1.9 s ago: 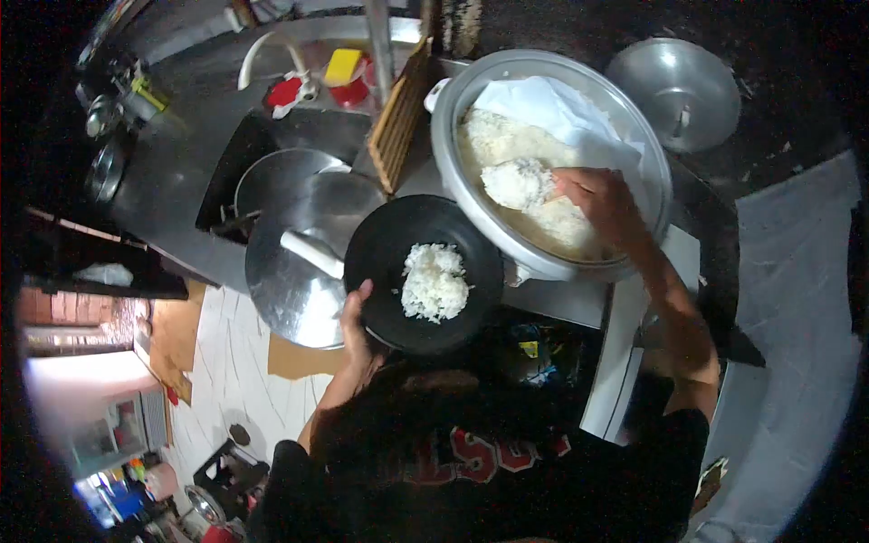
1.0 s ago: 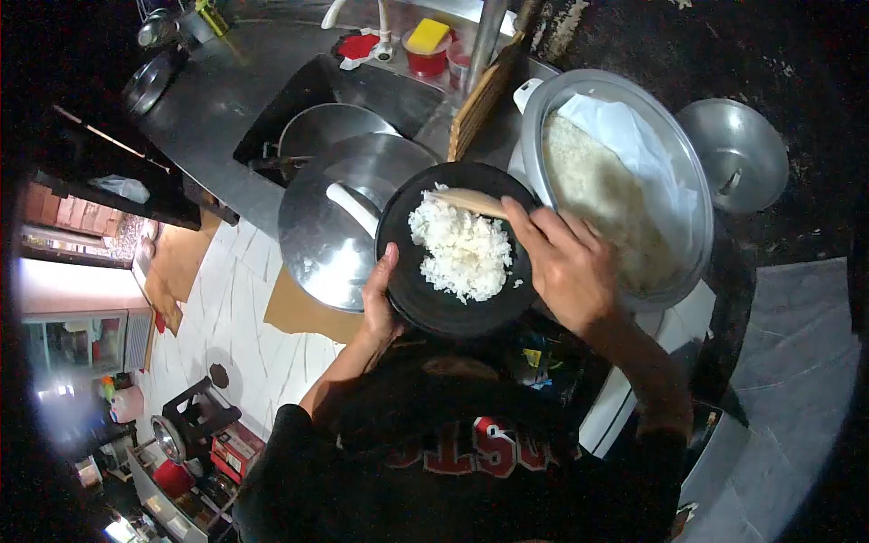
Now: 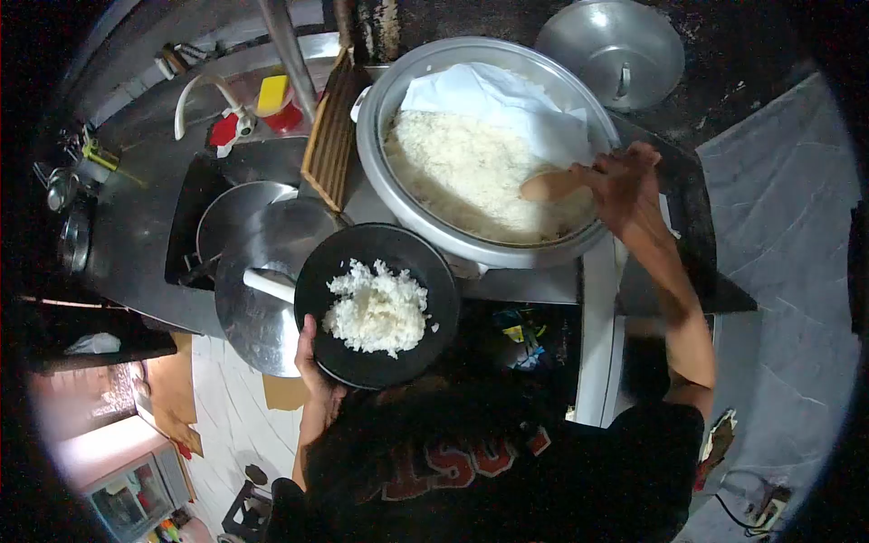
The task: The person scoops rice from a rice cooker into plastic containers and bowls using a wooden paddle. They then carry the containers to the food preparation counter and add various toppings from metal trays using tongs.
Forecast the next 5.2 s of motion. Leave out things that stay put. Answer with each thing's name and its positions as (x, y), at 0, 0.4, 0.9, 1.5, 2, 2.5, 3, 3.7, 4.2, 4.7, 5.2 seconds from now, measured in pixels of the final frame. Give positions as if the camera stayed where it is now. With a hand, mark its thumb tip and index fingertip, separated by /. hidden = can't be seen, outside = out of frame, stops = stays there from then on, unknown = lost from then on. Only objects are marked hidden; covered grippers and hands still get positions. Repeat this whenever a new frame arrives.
black bowl of rice: (376, 305) (374, 307) (375, 307) (369, 312) (366, 313) (364, 312) (358, 313) (360, 316) (341, 318) (313, 337) (280, 386)
wooden rice paddle: (563, 182) (560, 190) (538, 217) (420, 227) (377, 267) (521, 191) (521, 191) (521, 191) hidden hidden hidden
white cover cloth: (500, 103) (500, 103) (500, 103) (500, 103) (500, 103) (501, 96) (535, 95) (532, 137) (547, 145) stops
steel rice cooker lid with white handle: (269, 285) (269, 285) (269, 285) (269, 285) (269, 285) (269, 285) (269, 285) (269, 285) (269, 285) (269, 285) (387, 221)
left hand: (303, 314)/(327, 296) (303, 316)/(327, 299) (304, 318)/(331, 298) (295, 328)/(328, 308) (290, 333)/(317, 307) (296, 338)/(317, 310) (297, 347)/(315, 314) (300, 353)/(317, 319) (297, 356)/(305, 328) (294, 386)/(287, 363) (280, 432)/(265, 417)
right hand: (594, 176)/(575, 163) (587, 185)/(571, 183) (559, 215)/(554, 213) (463, 234)/(440, 212) (446, 267)/(413, 247) (553, 100)/(564, 100) (583, 107)/(589, 94) (569, 195)/(565, 181) (535, 169)/(524, 149) (421, 206)/(414, 187) (386, 215)/(365, 209)

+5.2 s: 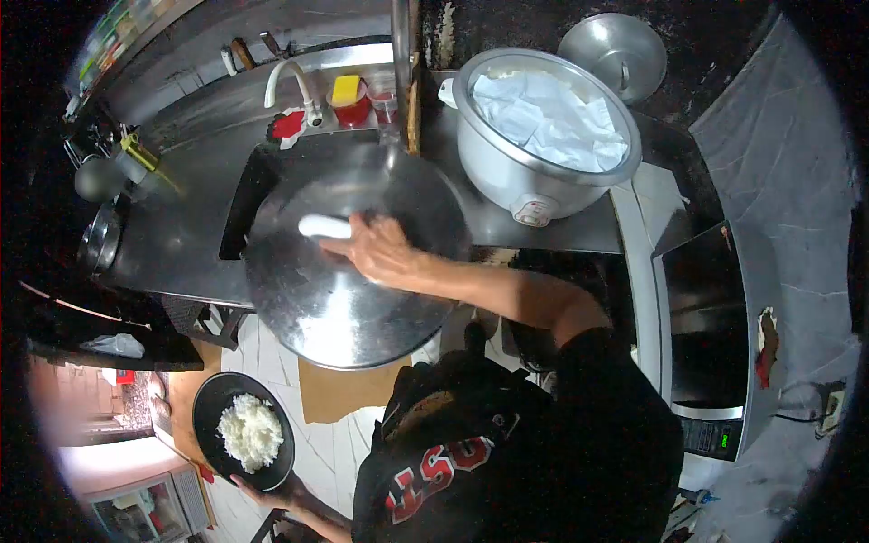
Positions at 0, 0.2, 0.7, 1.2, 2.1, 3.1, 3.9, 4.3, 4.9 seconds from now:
black bowl of rice: (243, 432) (242, 425) (256, 412) (255, 416) (261, 416) (259, 419) (243, 428) (252, 431) (231, 432)
steel rice cooker lid with white handle: (356, 252) (392, 195) (540, 94) (540, 93) (505, 107) (454, 88) hidden hidden hidden
left hand: (234, 478)/(227, 460) (228, 470)/(225, 450) (228, 466)/(230, 435) (222, 472)/(225, 437) (233, 473)/(235, 443) (249, 478)/(245, 448) (270, 473)/(259, 458) (283, 446)/(270, 451) (253, 415)/(254, 439)
right hand: (347, 245)/(323, 238) (415, 147)/(377, 137) (587, 49)/(557, 35) (579, 61)/(551, 47) (511, 53)/(511, 39) (450, 48)/(464, 26) (204, 264)/(191, 280) (191, 342)/(191, 335) (125, 393)/(125, 404)

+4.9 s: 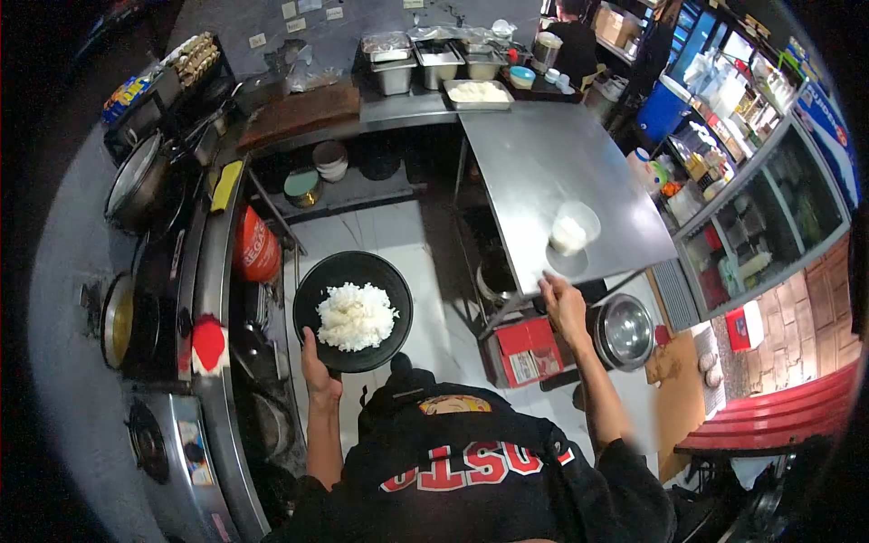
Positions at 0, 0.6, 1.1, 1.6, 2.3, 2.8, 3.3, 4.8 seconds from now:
black bowl of rice: (353, 311) (359, 290) (361, 280) (382, 261) stops
rectangular metal tray of rice: (478, 94) (478, 94) (478, 94) (497, 248) (537, 420) outside hidden hidden
left hand: (305, 325)/(327, 312) (292, 338)/(315, 331) (297, 347)/(304, 337) (306, 387)/(318, 370) (389, 447)/(399, 427) outside outside unknown
right hand: (543, 282)/(547, 271) (515, 364)/(518, 346) (511, 397)/(510, 371) (486, 292)/(481, 288) (534, 471)/(544, 449) outside outside outside

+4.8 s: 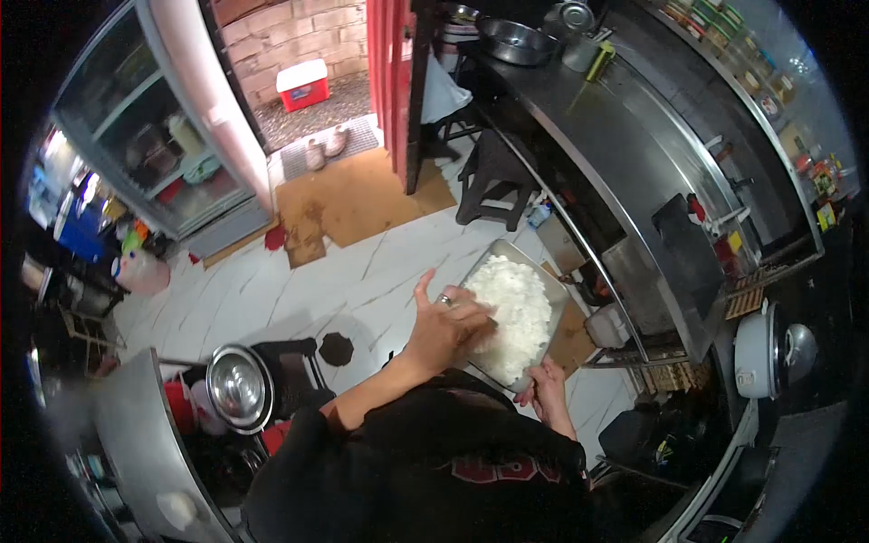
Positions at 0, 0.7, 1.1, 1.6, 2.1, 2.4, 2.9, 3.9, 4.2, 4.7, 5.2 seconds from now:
rectangular metal tray of rice: (511, 315) (524, 117) (543, 80) hidden hidden hidden hidden hidden hidden hidden hidden
clear plastic tub of rice: (176, 510) (176, 510) (176, 510) (176, 510) (176, 510) (176, 510) (176, 510) (127, 519) hidden hidden hidden
left hand: (483, 337)/(483, 336) (347, 246)/(350, 250) (372, 302)/(375, 307) (392, 297)/(393, 296) (412, 472)/(419, 467) (373, 526)/(382, 512) outside outside unknown
right hand: (533, 366)/(528, 354) (545, 151)/(541, 153) (547, 99)/(545, 101) (504, 129)/(502, 132) (313, 313)/(307, 319) (246, 414)/(263, 404) (141, 458)/(148, 448) (124, 495)/(125, 492) unknown

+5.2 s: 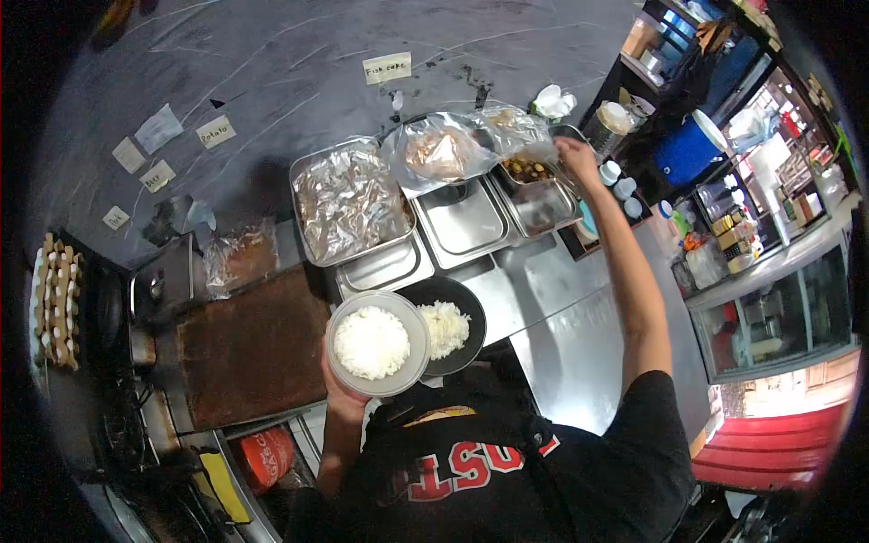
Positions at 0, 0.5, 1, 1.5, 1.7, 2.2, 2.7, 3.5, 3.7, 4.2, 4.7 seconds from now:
clear plastic tub of rice: (376, 343) (405, 322) (438, 296) (497, 242) (501, 226) (505, 207) (523, 216) stops
metal tongs with red trim: hidden (546, 163) (546, 163) (582, 147) (576, 160) (595, 157) (577, 197) (568, 146) (578, 144) (580, 197) (569, 158)
crumpled clear plastic sheet: (519, 133) (499, 106) (518, 101) stops
glazed baby potato: hidden hidden hidden hidden hidden (537, 143) (497, 211) stops
left hand: (327, 325)/(361, 304) (354, 305)/(380, 285) (409, 290)/(420, 274) (447, 237)/(480, 227) (451, 225)/(480, 217) (452, 206)/(482, 202) (466, 215)/(506, 211) (464, 219)/(500, 216) (460, 222)/(496, 216) (465, 223)/(501, 219) (469, 220)/(504, 217)
right hand: (555, 138)/(551, 138) (500, 82)/(493, 70) (554, 131)/(570, 120) (598, 170)/(603, 154) (597, 176)/(599, 161) (632, 175)/(628, 163) (628, 211)/(617, 187) (593, 156)/(590, 150) (607, 153)/(603, 145) (634, 208)/(622, 185) (603, 165)/(594, 150)

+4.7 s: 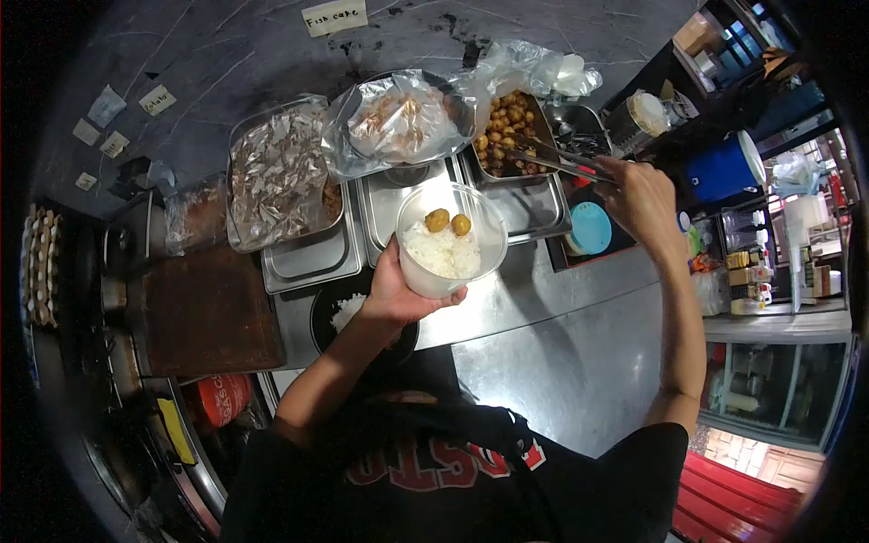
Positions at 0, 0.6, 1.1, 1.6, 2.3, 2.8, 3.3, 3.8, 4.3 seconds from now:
clear plastic tub of rice: (449, 240) (450, 237) (448, 241) (444, 240) (454, 247) (450, 248) (427, 253) (361, 292) (310, 304)
metal tongs with red trim: (559, 160) (583, 176) (569, 170) (547, 158) (540, 221) (530, 224) (530, 148) (527, 155) (527, 155)
crumpled clear plastic sheet: (519, 67) (519, 67) (519, 67) (519, 67) (519, 67) (519, 67) (519, 67) (519, 68) (511, 85)
glazed baby potato: (436, 220) (435, 217) (433, 223) (429, 222) (440, 228) (434, 229) (409, 235) (349, 271) (297, 287)
glazed baby potato: (460, 224) (458, 222) (456, 227) (453, 226) (467, 235) (464, 236) (441, 240) (382, 272) (327, 280)
glazed baby potato: hidden (509, 156) (446, 235) (441, 236) (453, 243) (447, 243) (423, 249) (365, 286) (313, 297)
glazed baby potato: hidden hidden hidden hidden (449, 221) (454, 221) (429, 224) (366, 259) (310, 271)
left hand: (402, 221)/(451, 222) (394, 224)/(443, 222) (397, 228)/(443, 229) (392, 228)/(439, 226) (398, 230)/(449, 231) (394, 228)/(444, 228) (382, 249)/(423, 240) (393, 331)/(364, 270) (323, 308)/(333, 287)
right hand: (606, 183)/(600, 157) (642, 209)/(638, 177) (644, 197)/(634, 166) (589, 170)/(580, 147) (630, 242)/(618, 207) (618, 248)/(606, 214) (540, 174)/(556, 166) (553, 54)/(567, 44) (566, 99)/(561, 103)

